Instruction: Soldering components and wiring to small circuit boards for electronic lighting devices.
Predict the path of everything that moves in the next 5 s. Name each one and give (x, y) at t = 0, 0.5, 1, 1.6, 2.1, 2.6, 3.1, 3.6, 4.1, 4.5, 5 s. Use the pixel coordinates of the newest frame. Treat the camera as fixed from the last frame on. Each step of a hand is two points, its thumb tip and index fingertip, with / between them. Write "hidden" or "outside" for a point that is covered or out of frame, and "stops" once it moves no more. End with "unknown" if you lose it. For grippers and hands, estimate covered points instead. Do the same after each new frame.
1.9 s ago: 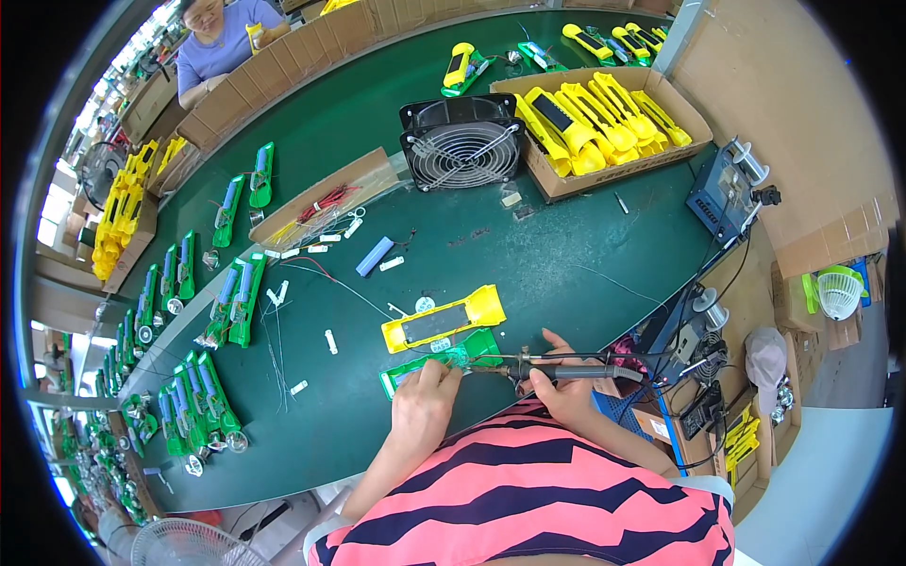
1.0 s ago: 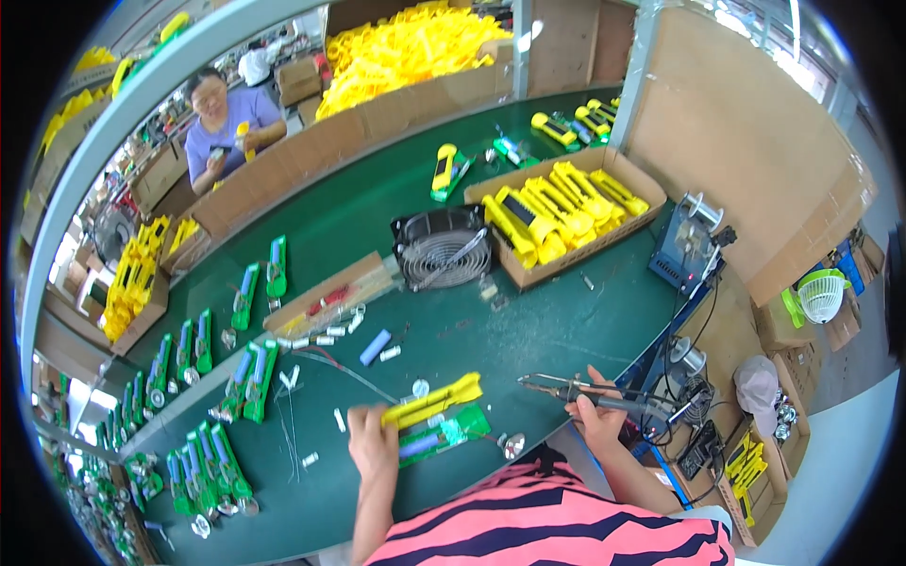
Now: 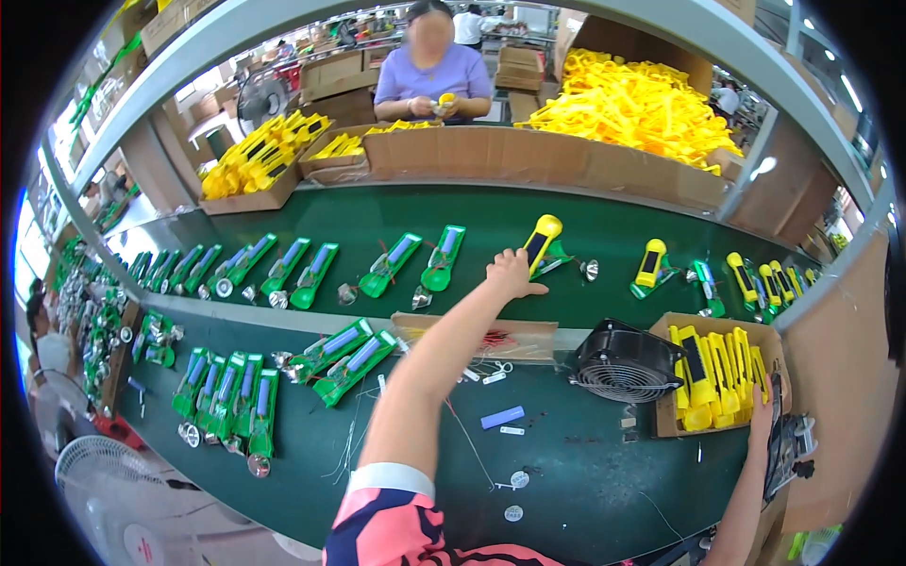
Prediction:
soldering iron: (774, 403) (755, 393) (775, 438) (602, 515) (584, 531) (584, 540) (581, 523) (580, 524) (601, 531) (597, 536) (595, 535)
yellow solar-panel housing: (539, 243) (570, 269) stops
green housing with battery and board: (551, 260) (579, 284) stops
yellow solar-panel housing: hidden (754, 378) (759, 381) (562, 493) (562, 500) (539, 517) (531, 516) (533, 517) (539, 519) stops
green housing with battery and board: (328, 350) (343, 340) (307, 390) (522, 543) stops
left hand: (537, 292)/(511, 262) (342, 339)/(346, 314) (280, 370)/(274, 324) (486, 544)/(489, 540) (508, 521)/(514, 518) (491, 506)/(498, 502) (488, 505)/(494, 504) (491, 504)/(493, 504) (491, 504)/(491, 505) (490, 502)/(494, 501) (507, 503)/(510, 498)
right hand: (755, 393)/(767, 380) (742, 385)/(747, 367) (773, 415)/(782, 407) (593, 517)/(605, 506) (571, 540)/(584, 525) (565, 539)/(573, 526) (564, 522)/(566, 514) (557, 523)/(560, 515) (583, 528)/(587, 518) (573, 548)/(589, 527) (573, 550)/(591, 524)

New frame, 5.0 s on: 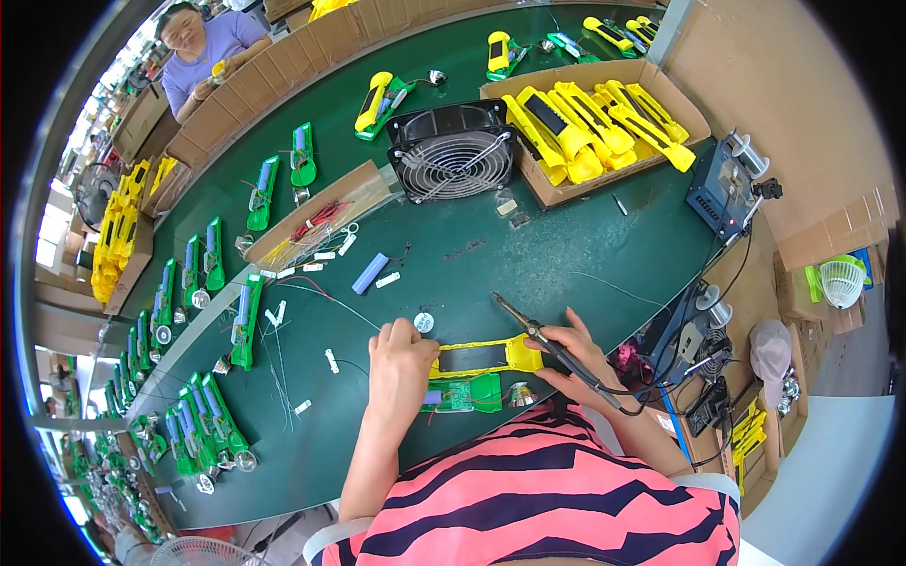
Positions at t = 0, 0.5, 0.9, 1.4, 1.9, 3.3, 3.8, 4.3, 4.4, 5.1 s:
soldering iron: (552, 347) (542, 344) (561, 340) (555, 333) (564, 342) (549, 368) (571, 384) (570, 384) (571, 383) (586, 385)
yellow solar-panel housing: (478, 358) (465, 353) (449, 360) (449, 360) (451, 359) (464, 329) stops
green housing with battery and board: (447, 395) (447, 395) (447, 395) (447, 395) (447, 395) (464, 366) stops
left hand: (431, 358)/(432, 351) (478, 381)/(484, 376) (457, 366)/(460, 362) (459, 366)/(461, 363) (458, 367)/(462, 364) (472, 378)/(472, 371) (461, 382)/(459, 379) (463, 381)/(461, 380) (463, 381)/(461, 380) (466, 374)/(457, 371)
right hand: (541, 374)/(537, 336) (526, 366)/(522, 327) (538, 354)/(538, 336) (532, 348)/(529, 335) (541, 354)/(538, 342) (528, 382)/(528, 352) (548, 386)/(553, 375) (543, 386)/(549, 372) (544, 386)/(549, 371) (560, 386)/(565, 374)

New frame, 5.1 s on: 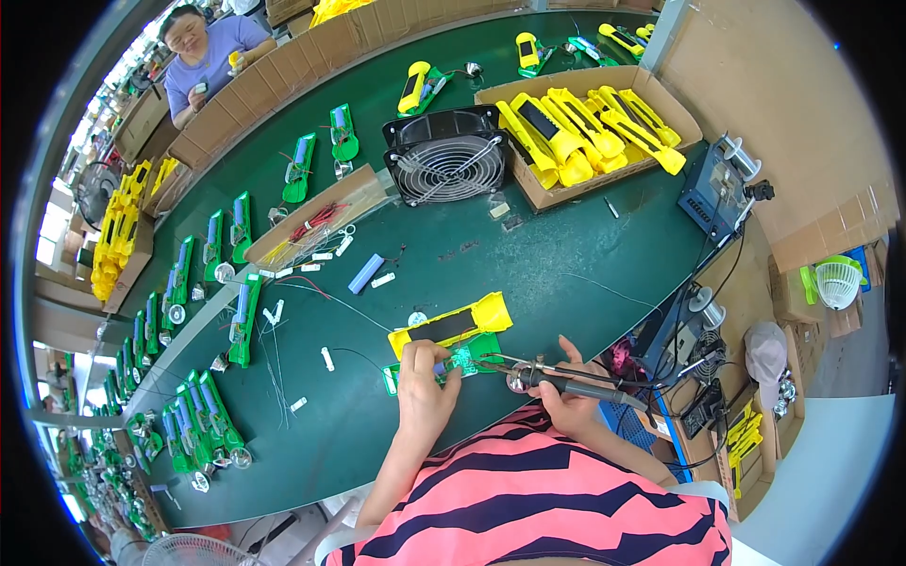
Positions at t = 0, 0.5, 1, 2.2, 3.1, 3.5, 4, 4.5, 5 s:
soldering iron: (563, 383) (561, 384) (561, 381) (584, 367) (692, 184) (683, 170) (709, 198) (561, 330) (538, 366)
yellow solar-panel housing: (449, 327) (449, 327) (449, 327) (449, 327) (394, 262) (301, 145) (311, 122) stops
green housing with battery and board: (447, 362) (447, 363) (447, 364) (450, 362) (425, 281) (319, 145) (327, 126) stops
yellow solar-panel housing: (644, 140) (644, 140) (644, 140) (644, 140) (649, 142) (641, 141) (653, 140) (507, 300) (476, 354)
green housing with battery and board: (299, 167) (299, 167) (299, 167) (299, 167) (299, 167) (299, 167) (316, 138) (442, 380) (444, 392)
left hand: (450, 370)/(441, 368) (426, 378)/(431, 365) (454, 391)/(461, 373) (457, 391)/(464, 374) (378, 311)/(356, 277) (317, 171)/(302, 158) (355, 190)/(343, 142) (500, 399)/(477, 337) (429, 371)/(430, 362)
right hand: (539, 384)/(543, 372) (536, 385)/(540, 373) (539, 382)/(543, 371) (557, 365)/(562, 352) (668, 175)/(683, 158) (666, 173)/(665, 152) (681, 185)/(692, 164) (546, 326)/(537, 308) (521, 375)/(518, 349)

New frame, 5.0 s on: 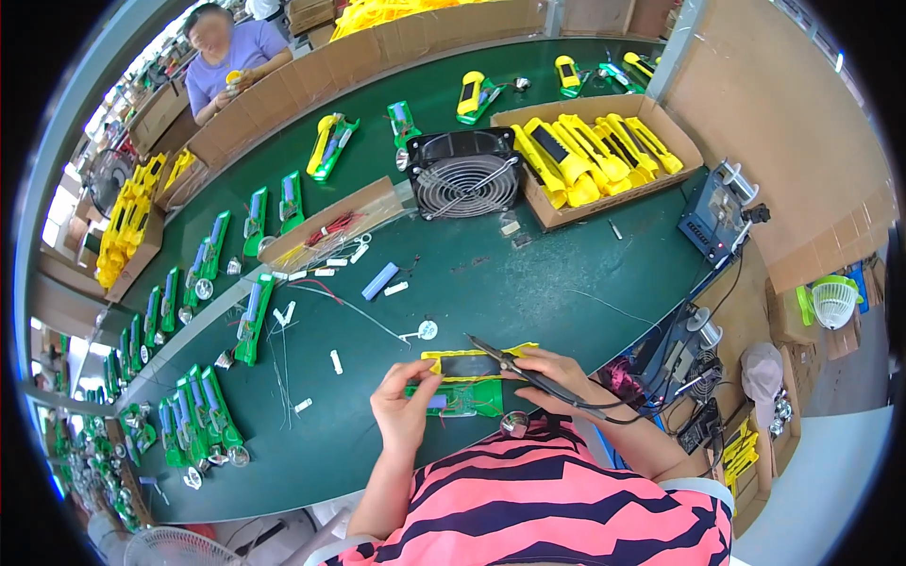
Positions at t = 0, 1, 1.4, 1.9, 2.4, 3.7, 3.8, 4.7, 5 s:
soldering iron: (535, 378) (530, 354) (531, 355) (558, 362) (557, 361) (552, 341) (552, 341) (506, 386) (514, 364)
yellow solar-panel housing: (478, 364) (469, 367) (471, 368) (479, 365) (481, 364) (451, 367) (451, 367) (449, 366) (457, 345)
green housing with battery and board: (450, 400) (450, 400) (450, 400) (450, 400) (450, 400) (450, 400) (450, 400) (446, 396) (465, 377)
left hand: (433, 378)/(434, 370) (427, 370)/(428, 371) (425, 370)/(427, 371) (421, 371)/(427, 367) (451, 360)/(451, 357) (458, 374)/(462, 372) (458, 374)/(462, 372) (459, 372)/(460, 370) (446, 395)/(456, 380)
right hand: (519, 386)/(517, 361) (504, 367)/(504, 356) (506, 367)/(504, 355) (539, 379)/(539, 351) (532, 384)/(529, 348) (531, 354)/(529, 341) (533, 353)/(531, 341) (490, 422)/(498, 364) (500, 399)/(504, 341)

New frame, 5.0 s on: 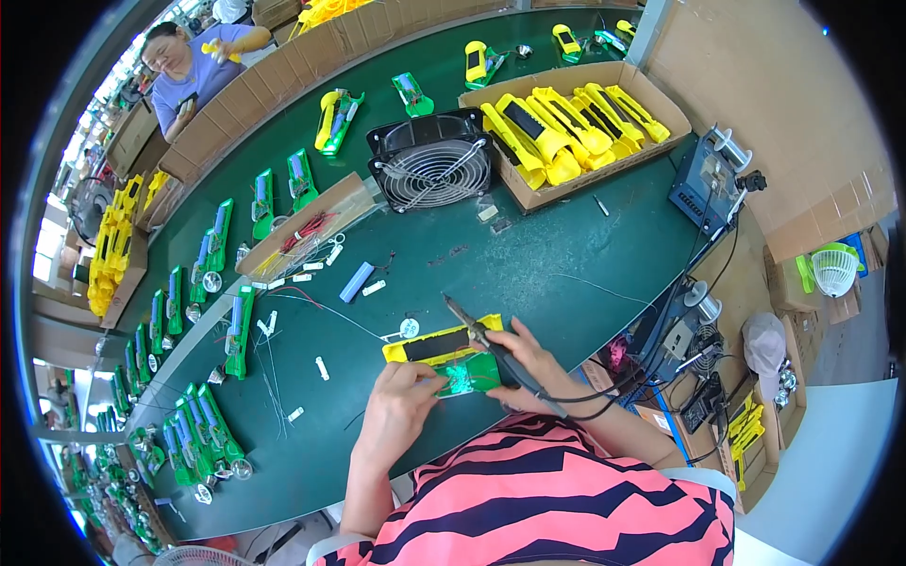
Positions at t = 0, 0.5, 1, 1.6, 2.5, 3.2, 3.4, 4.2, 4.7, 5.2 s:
soldering iron: (503, 357) (533, 368) (554, 385) (556, 382) (565, 390) (563, 387) (564, 386) (565, 382) (596, 363) (629, 312)
yellow solar-panel housing: (443, 341) (448, 329) (448, 329) (448, 329) (448, 329) (448, 329) (448, 329) (448, 329) (452, 324) (444, 358)
green housing with battery and board: (450, 376) (444, 369) (447, 368) (449, 367) (445, 368) (448, 366) (449, 366) (449, 366) (452, 364) (472, 363)
left hand: (435, 393)/(443, 377) (460, 376)/(463, 366) (452, 380)/(448, 377) (452, 377)/(449, 377) (431, 404)/(417, 406) (457, 387)/(461, 379) (456, 386)/(461, 380) (454, 387)/(461, 380) (413, 350)/(410, 333) (430, 402)/(411, 386)
right hand: (491, 392)/(489, 335) (512, 378)/(516, 357) (533, 388)/(543, 375) (531, 385)/(537, 370) (536, 392)/(543, 380) (537, 391)/(543, 378) (537, 389)/(541, 379) (540, 384)/(544, 374) (574, 363)/(581, 344) (613, 311)/(622, 291)

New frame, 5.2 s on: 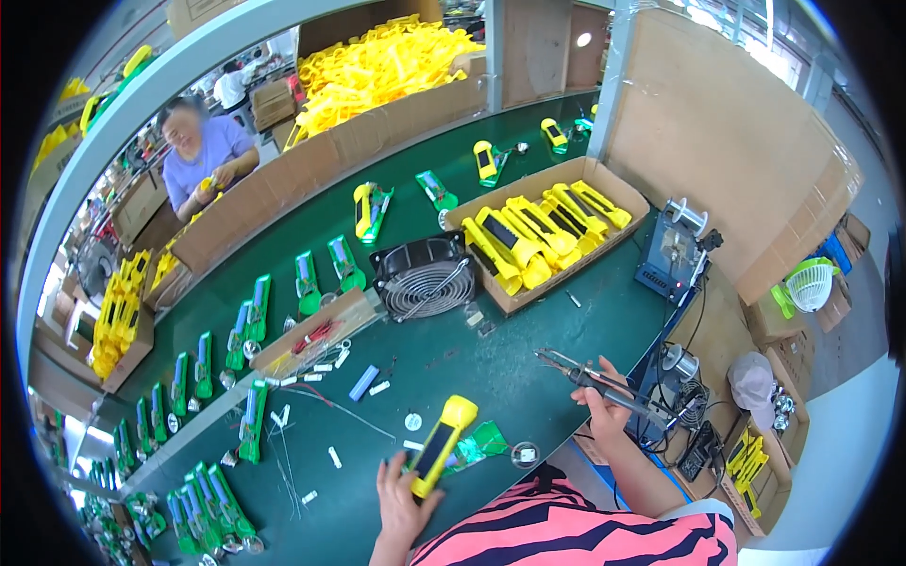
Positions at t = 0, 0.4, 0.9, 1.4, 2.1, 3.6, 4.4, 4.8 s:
soldering iron: (602, 388) (626, 294) (598, 231) (599, 227) (526, 405) (517, 431) (536, 431) (536, 430)
yellow solar-panel housing: (439, 447) (353, 344) (280, 263) (296, 264) stops
green housing with battery and board: (464, 450) (389, 344) (298, 263) (309, 257) stops
yellow solar-panel housing: hidden hidden (571, 220) (575, 219) (476, 405) (464, 448) stops
green housing with battery and board: (306, 280) (306, 280) (306, 280) (329, 292) (446, 469) (445, 479) stops
left hand: (428, 486)/(410, 472) (351, 384)/(332, 371) (306, 294)/(295, 272) (340, 315)/(320, 284) (454, 445)/(452, 431) (422, 453)/(426, 454) stops
right hand: (588, 389)/(593, 371) (607, 289)/(612, 274) (567, 246)/(581, 211) (564, 238)/(569, 217) (512, 426)/(506, 394) (498, 441)/(496, 431) (518, 457)/(513, 421) (519, 452)/(519, 417)

